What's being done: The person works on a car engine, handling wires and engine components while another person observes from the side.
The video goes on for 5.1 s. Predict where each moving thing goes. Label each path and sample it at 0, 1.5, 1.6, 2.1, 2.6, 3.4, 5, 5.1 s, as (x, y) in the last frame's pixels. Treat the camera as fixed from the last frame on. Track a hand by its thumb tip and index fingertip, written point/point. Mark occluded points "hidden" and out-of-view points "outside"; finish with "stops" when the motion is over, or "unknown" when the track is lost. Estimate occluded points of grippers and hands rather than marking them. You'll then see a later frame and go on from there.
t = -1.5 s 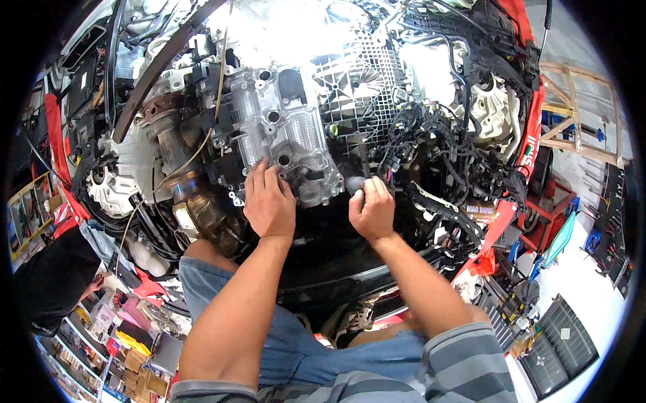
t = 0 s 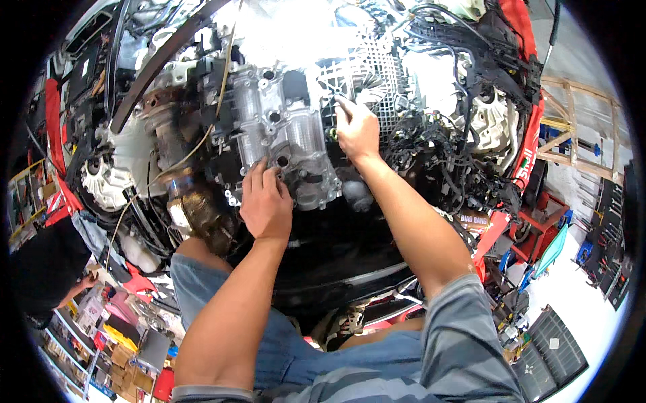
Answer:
thin dark metal scraper: (332, 93) (329, 107) (328, 109) (323, 111) (325, 115) (328, 132) (329, 163) (329, 164)
right hand: (339, 109)/(337, 96) (324, 101)/(325, 106) (319, 103)/(321, 109) (318, 113)/(318, 115) (318, 118)/(324, 120) (335, 156)/(336, 134) (335, 188)/(334, 168) (335, 189)/(334, 169)

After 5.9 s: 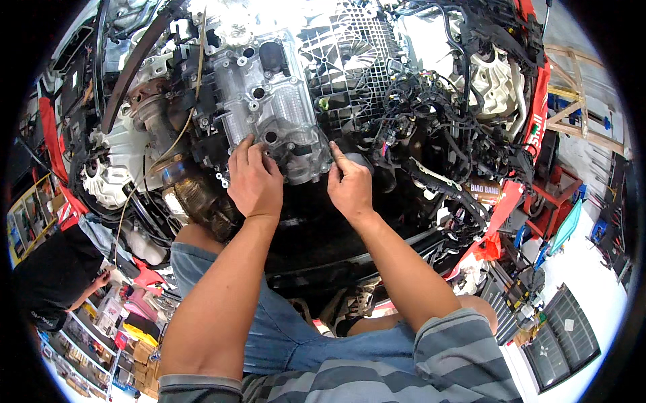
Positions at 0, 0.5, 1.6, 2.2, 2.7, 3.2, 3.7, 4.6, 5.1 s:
thin dark metal scraper: (327, 139) (327, 131) (321, 103) (328, 130) (333, 136) (337, 143) (333, 78) (319, 81) (344, 103)
right hand: (334, 164)/(331, 143) (331, 151)/(330, 131) (323, 124)/(325, 106) (334, 150)/(333, 130) (351, 156)/(341, 140) (355, 162)/(346, 146) (332, 87)/(332, 81) (311, 87)/(318, 89) (334, 109)/(341, 109)

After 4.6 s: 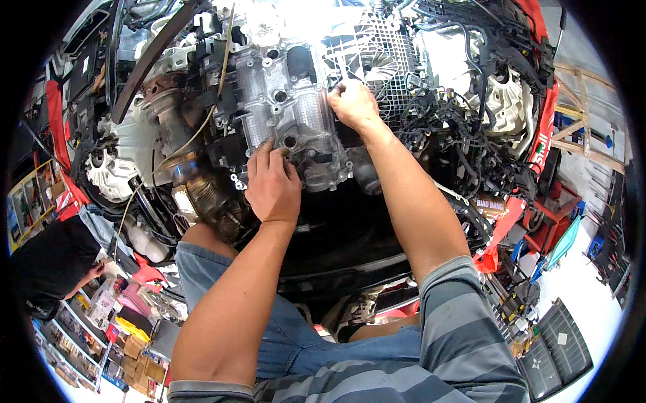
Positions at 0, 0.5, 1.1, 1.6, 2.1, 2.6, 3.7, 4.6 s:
thin dark metal scraper: (338, 89) (362, 114) (380, 137) (398, 171) (419, 228) (565, 267) hidden outside
right hand: (330, 95)/(336, 97) (351, 119)/(358, 118) (376, 159)/(382, 157) (402, 196)/(406, 192) (434, 256)/(437, 248) (563, 268)/(550, 268) (489, 400)/(491, 396) (457, 4)/(456, 9)

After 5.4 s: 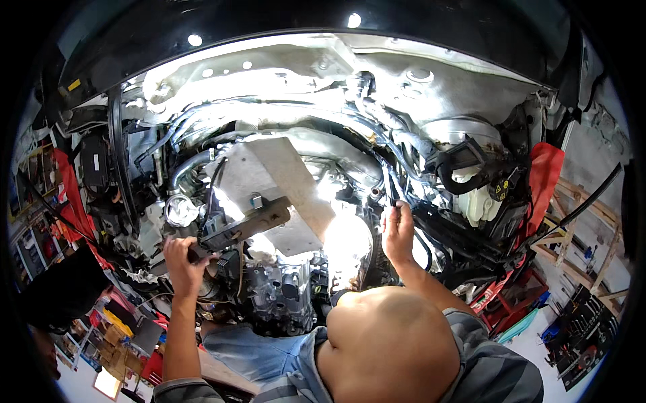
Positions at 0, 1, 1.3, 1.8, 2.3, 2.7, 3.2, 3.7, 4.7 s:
thin dark metal scraper: (389, 193) (320, 216) (327, 202) (311, 208) (312, 210) (312, 206) (309, 216) (313, 233) (318, 246)
metal work lamp with curved rusty bar: (258, 217) (246, 185) (250, 174) (238, 178) (240, 178) (244, 184) (248, 178) (251, 178) (253, 175)
left hand: (205, 255)/(186, 240) (188, 220)/(171, 212) (184, 215)/(167, 207) (178, 208)/(164, 200) (180, 215)/(163, 200) (177, 228)/(163, 210) (176, 220)/(160, 210) (182, 218)/(165, 208) (184, 216)/(168, 207)
right hand: (389, 209)/(386, 208) (332, 225)/(327, 230) (320, 217)/(317, 211) (317, 218)/(319, 212) (312, 218)/(311, 217) (301, 232)/(303, 231) (307, 249)/(305, 246) (313, 262)/(313, 257) (320, 274)/(324, 265)

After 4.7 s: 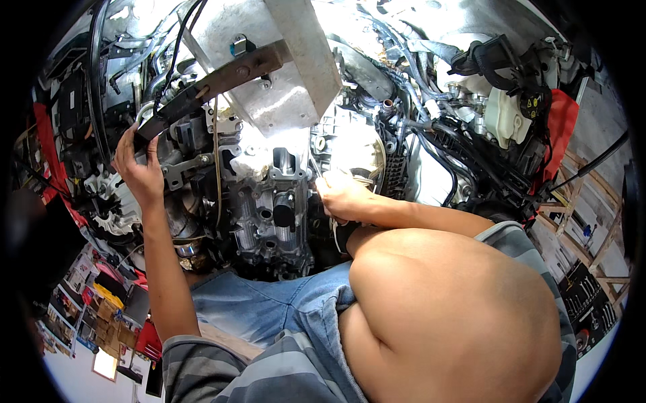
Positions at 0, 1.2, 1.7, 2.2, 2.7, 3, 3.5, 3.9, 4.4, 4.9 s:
thin dark metal scraper: (317, 168) (327, 184) (309, 200) (271, 222) (277, 218) (278, 219) (277, 217) (279, 220) (269, 213) (272, 209)
left hand: (155, 134)/(136, 124) (155, 135)/(136, 123) (316, 224)/(313, 211) (275, 221)/(284, 216) (283, 219)/(292, 212) (284, 219)/(291, 212) (284, 218)/(292, 211) (276, 217)/(284, 211) (265, 210)/(273, 204) (271, 208)/(278, 202)
right hand: (319, 202)/(323, 193) (349, 206)/(354, 208) (332, 222)/(330, 208) (332, 184)/(332, 174) (326, 170)/(324, 166) (321, 169)/(321, 166) (331, 154)/(334, 158) (377, 99)/(375, 100) (362, 91)/(369, 87) (313, 170)/(318, 159)

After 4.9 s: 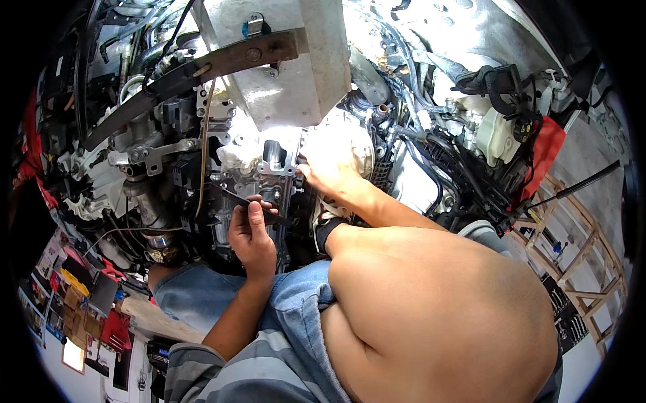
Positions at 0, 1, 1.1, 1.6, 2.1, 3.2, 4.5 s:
thin dark metal scraper: (254, 206) (252, 205) (252, 206) (252, 204) (260, 203) (331, 177) (319, 174)
left hand: (254, 205)/(261, 199) (255, 205)/(261, 199) (254, 204)/(261, 199) (256, 203)/(261, 198) (270, 202)/(273, 195) (316, 167)/(332, 170) (307, 169)/(324, 167)
right hand: (297, 167)/(302, 156) (307, 170)/(305, 163) (305, 170)/(303, 164) (301, 161)/(304, 157) (370, 114)/(365, 109) (337, 185)/(329, 174) (328, 177)/(325, 175)

